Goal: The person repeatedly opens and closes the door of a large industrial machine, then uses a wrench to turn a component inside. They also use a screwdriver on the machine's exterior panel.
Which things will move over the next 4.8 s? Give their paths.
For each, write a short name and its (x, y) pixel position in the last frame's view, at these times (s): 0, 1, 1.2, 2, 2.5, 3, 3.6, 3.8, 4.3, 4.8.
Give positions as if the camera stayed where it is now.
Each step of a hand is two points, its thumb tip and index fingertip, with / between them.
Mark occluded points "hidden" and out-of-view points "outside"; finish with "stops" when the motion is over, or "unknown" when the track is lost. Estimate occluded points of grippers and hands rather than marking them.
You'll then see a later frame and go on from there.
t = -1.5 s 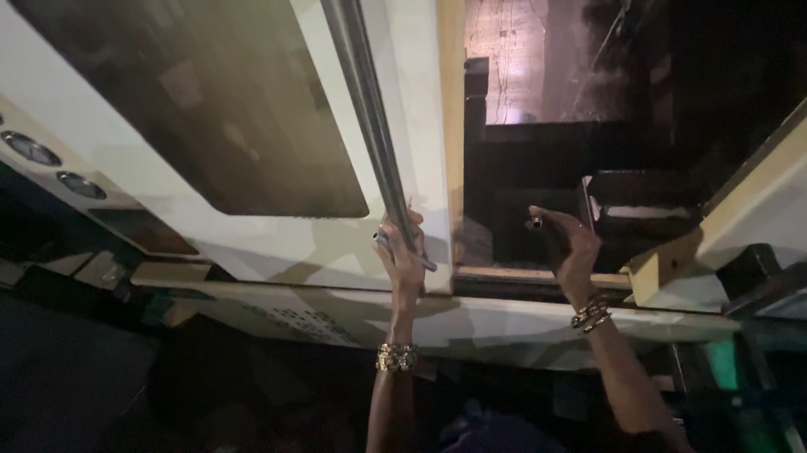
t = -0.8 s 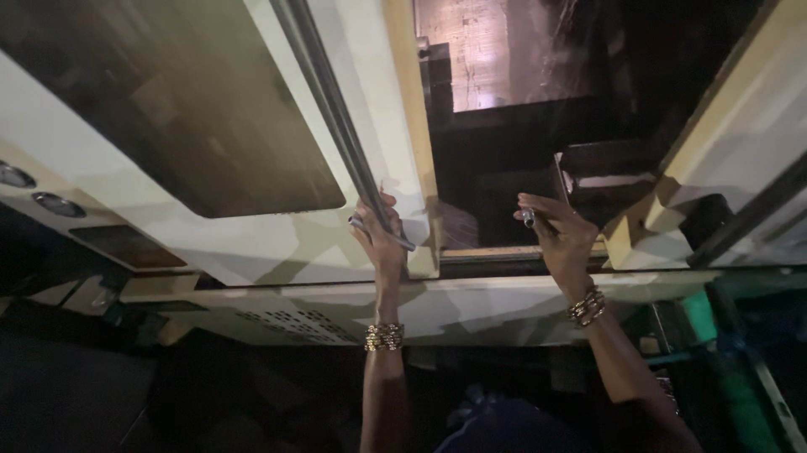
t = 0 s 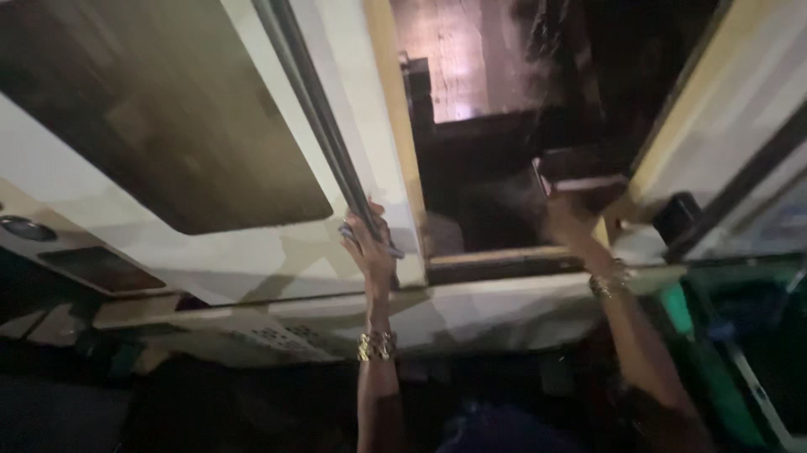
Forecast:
white sliding machine door with window: (208, 132) (342, 203) (344, 210) (194, 148) (189, 141) (180, 136) (186, 138) (186, 136) (183, 133) (179, 137)
plain steel rod blank: (372, 242) (350, 251) (377, 255) (511, 280) (483, 202) (457, 100) (455, 98) (446, 88) (428, 96) (422, 93)
left hand: (348, 218)/(368, 203) (330, 230)/(320, 212) (331, 248)/(308, 232) (507, 290)/(450, 236) (352, 189)/(326, 172) (345, 205)/(329, 194) (341, 212)/(326, 202) (340, 213)/(324, 203) (336, 211)/(320, 203) (331, 209)/(320, 202)
right hand: (542, 214)/(533, 210) outside outside (519, 304)/(522, 266) (497, 200)/(495, 184) (464, 97)/(476, 96) (461, 101)/(476, 99) (453, 91)/(474, 87) (436, 98)/(440, 95) (424, 112)/(429, 90)

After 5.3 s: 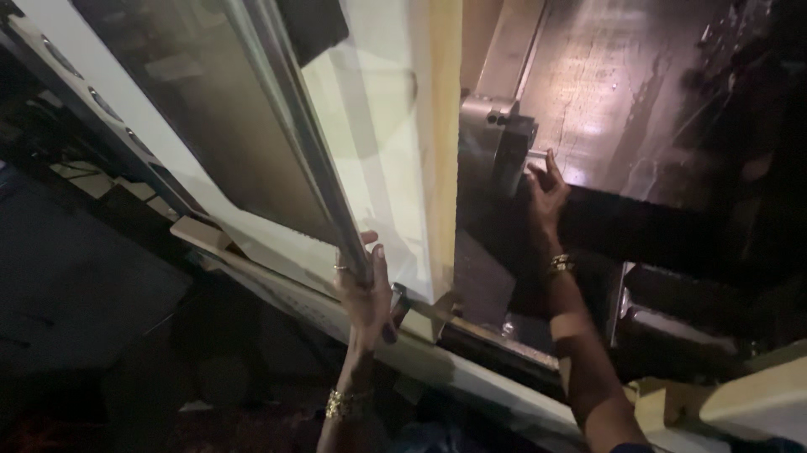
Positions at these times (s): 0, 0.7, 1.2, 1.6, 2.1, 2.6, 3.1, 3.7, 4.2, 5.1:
white sliding machine door with window: (258, 126) (256, 127) (260, 127) (271, 131) (255, 129) (282, 152) (368, 174) (500, 210) (580, 242) (467, 311)
left hand: (377, 247)/(367, 235) (377, 247)/(368, 236) (380, 246)/(373, 235) (389, 256)/(384, 245) (401, 254)/(402, 247) (387, 251)/(401, 248) (466, 267)/(474, 278) (611, 317)/(605, 330) (684, 348)/(676, 355) outside
right hand: (530, 175)/(552, 148) (527, 176)/(551, 150) (539, 162)/(552, 149) (547, 149)/(552, 149) (548, 148)/(559, 146) outside/(649, 445) outside outside outside outside

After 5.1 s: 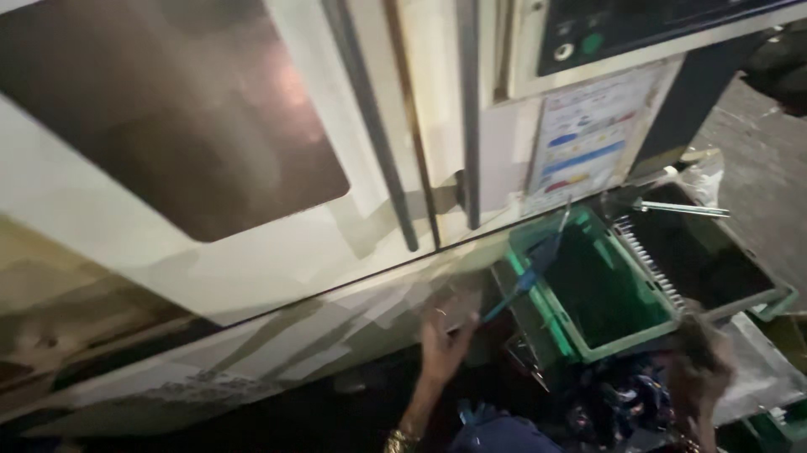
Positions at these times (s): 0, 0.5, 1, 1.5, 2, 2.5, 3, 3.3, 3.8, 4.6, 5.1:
machined hollow steel pin: (520, 370) (429, 364) (413, 366) (412, 376) (409, 381) (400, 390) (413, 361) (411, 377) (410, 387) (420, 376) (417, 377)
left hand: (472, 316)/(456, 294) (417, 368)/(437, 350) (420, 368)/(409, 348) (415, 384)/(402, 361) (402, 390)/(390, 375) (407, 394)/(389, 382) (409, 392)/(372, 345) (424, 378)/(407, 342) (418, 397)/(395, 361) (427, 379)/(409, 345) (420, 389)/(411, 357)
right hand: (675, 330)/(663, 324) (451, 373)/(440, 349) (450, 348)/(441, 333) (468, 357)/(438, 342) (459, 356)/(425, 349) (465, 362)/(426, 353) (446, 347)/(437, 333) (452, 356)/(438, 341) (466, 359)/(432, 351) (454, 363)/(443, 350) (474, 345)/(445, 345)

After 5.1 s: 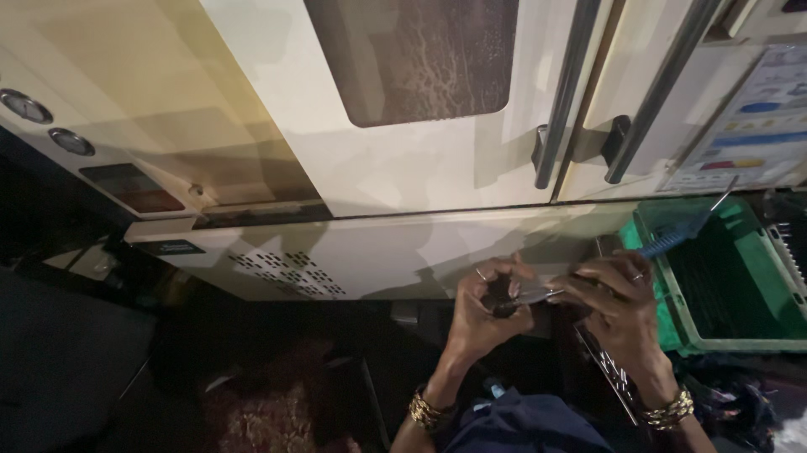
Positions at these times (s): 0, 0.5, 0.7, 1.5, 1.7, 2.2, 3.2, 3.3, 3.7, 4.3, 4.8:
machined hollow steel pin: (540, 293) (531, 293) (598, 259) (526, 279) (524, 289) (549, 316) (479, 285) (478, 279) (461, 256) (366, 266) (357, 277)
blue air blow gun with hose: (672, 238) (672, 238) (672, 238) (672, 238) (672, 238) (672, 238) (702, 235) (679, 242) (683, 239) (468, 292) (451, 299)
left hand: (528, 310)/(528, 279) (497, 283)/(485, 261) (467, 272)/(446, 245) (515, 279)/(499, 240) (519, 286)/(497, 240) (549, 320)/(536, 287) (462, 261)/(475, 255) (462, 255)/(475, 249) (445, 238)/(456, 236) (347, 255)/(356, 248) (341, 260)/(349, 255)
right hand: (587, 293)/(561, 282) (573, 285)/(566, 274) (619, 262)/(628, 254) (551, 303)/(550, 293) (549, 316)/(540, 298) (563, 297)/(538, 276) (664, 233)/(677, 230) (650, 240)/(660, 239) (646, 236)/(648, 239) (479, 314)/(464, 287) (472, 309)/(450, 293)

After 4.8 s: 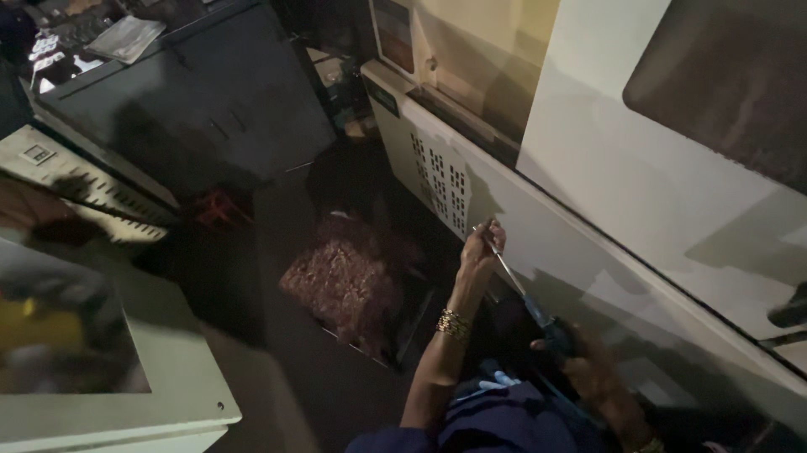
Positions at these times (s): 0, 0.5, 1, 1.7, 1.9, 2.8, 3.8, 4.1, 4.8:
machined hollow steel pin: (487, 239) (499, 236) (500, 216) (511, 220) (508, 223) (514, 221) (516, 216) (513, 215) (504, 207)
blue air blow gun with hose: (547, 330) (541, 310) (594, 338) (588, 336) (573, 327) (575, 337) (584, 323) (575, 308) (589, 321)
left hand: (487, 215)/(497, 216) (498, 214)/(509, 212) (515, 215)/(529, 207) (501, 197)/(523, 183) (500, 202)/(520, 194) (510, 208)/(533, 199) (521, 216)/(540, 202) (521, 215)/(535, 207) (512, 207)/(527, 194)
right hand: (557, 355)/(550, 324) (548, 337)/(527, 319) (576, 353)/(592, 326) (573, 358)/(592, 330) (560, 346)/(574, 320) (562, 354)/(589, 322) (567, 342)/(587, 315) (557, 323)/(570, 305) (570, 336)/(589, 314)

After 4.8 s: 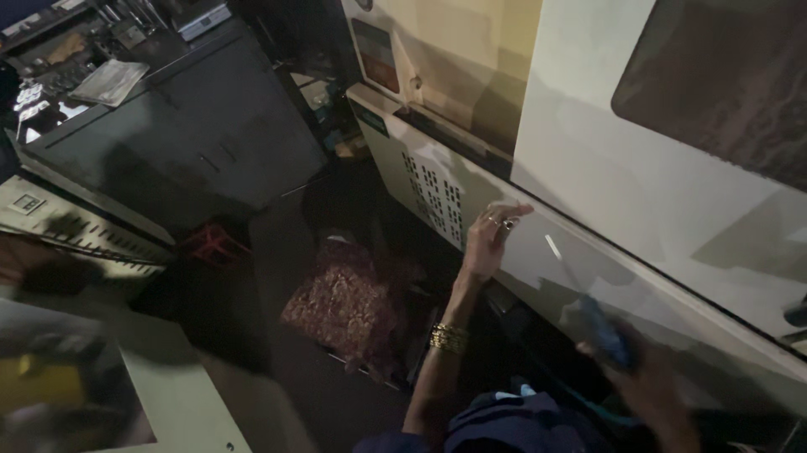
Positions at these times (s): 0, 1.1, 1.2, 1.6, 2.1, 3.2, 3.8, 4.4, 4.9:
machined hollow steel pin: (504, 223) (628, 346) (631, 354) (657, 377) (722, 408) (705, 421) outside (738, 380) (650, 295)
blue air blow gun with hose: (604, 332) outside outside outside outside outside stops
thin steel rod tool: hidden hidden hidden hidden hidden hidden hidden outside (719, 367)
left hand: (513, 221)/(527, 208) (647, 349)/(668, 347) (648, 356)/(670, 356) (671, 390)/(684, 391) (722, 418)/(766, 413) (705, 418)/(725, 428) outside (747, 382)/(778, 390) (669, 297)/(681, 288)
right hand: (586, 349)/(602, 324) outside outside outside outside outside outside outside (754, 413)/(764, 380)

